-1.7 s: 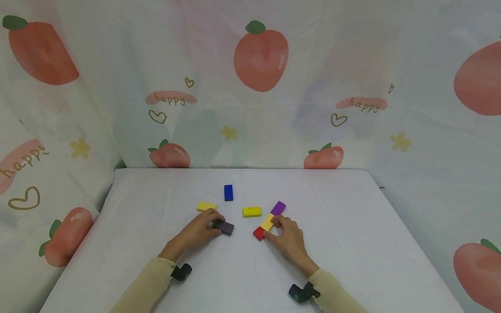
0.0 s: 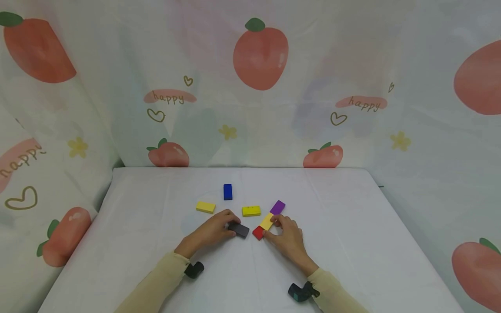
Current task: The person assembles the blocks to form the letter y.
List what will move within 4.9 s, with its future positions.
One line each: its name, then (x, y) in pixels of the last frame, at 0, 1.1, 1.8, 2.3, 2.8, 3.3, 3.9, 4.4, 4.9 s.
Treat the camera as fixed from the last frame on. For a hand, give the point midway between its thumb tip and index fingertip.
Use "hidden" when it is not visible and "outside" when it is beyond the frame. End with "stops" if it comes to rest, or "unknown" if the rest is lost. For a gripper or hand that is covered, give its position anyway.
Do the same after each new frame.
dark gray block: (240, 230) (245, 224) (248, 223) stops
left hand: (247, 229) (253, 223) (255, 218) (256, 218) (257, 217) (257, 216) (257, 215) (260, 205) (264, 204)

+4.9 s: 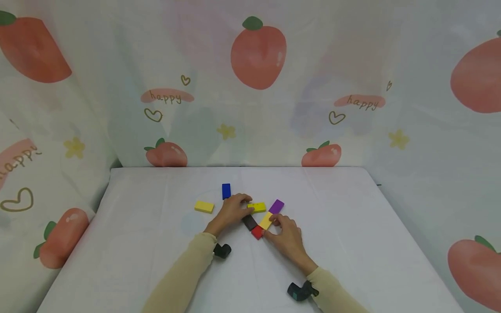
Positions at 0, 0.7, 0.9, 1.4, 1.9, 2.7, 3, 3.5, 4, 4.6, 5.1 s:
bright yellow block: (257, 207) (256, 207) (256, 208) (256, 208) (256, 208) (255, 206) (253, 203) (247, 200) (243, 198) (238, 200) (235, 202)
left hand: (262, 204) (265, 206) (265, 206) (265, 206) (265, 206) (267, 205) (265, 202) (260, 198) (254, 193) (248, 195) (244, 197)

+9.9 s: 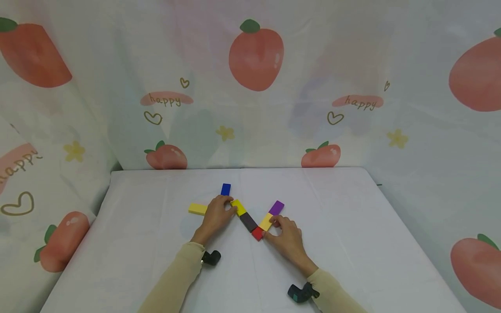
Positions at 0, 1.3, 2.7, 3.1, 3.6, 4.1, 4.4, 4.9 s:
left hand: (244, 203) (231, 187) (234, 189) (231, 188) stops

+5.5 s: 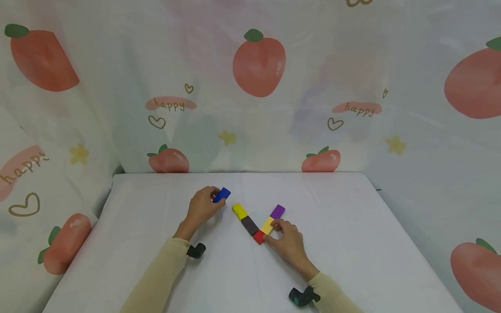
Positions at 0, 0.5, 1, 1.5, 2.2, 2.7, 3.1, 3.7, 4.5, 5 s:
blue block: (222, 196) (222, 203) (224, 210) (227, 218) (239, 231) (245, 239) (248, 243) stops
left hand: (232, 196) (232, 204) (234, 211) (237, 220) (249, 233) (256, 242) (258, 246) stops

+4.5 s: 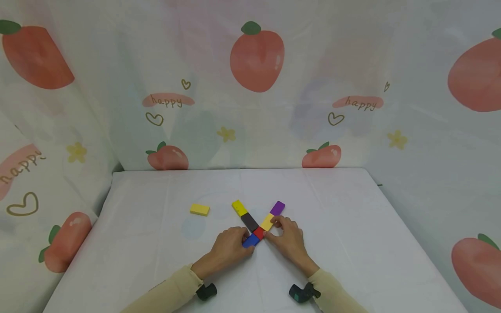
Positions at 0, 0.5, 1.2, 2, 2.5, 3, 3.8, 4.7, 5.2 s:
left hand: (260, 243) (260, 241) (242, 223) (222, 208) (216, 204) (212, 202) (211, 207) (213, 211) (218, 215)

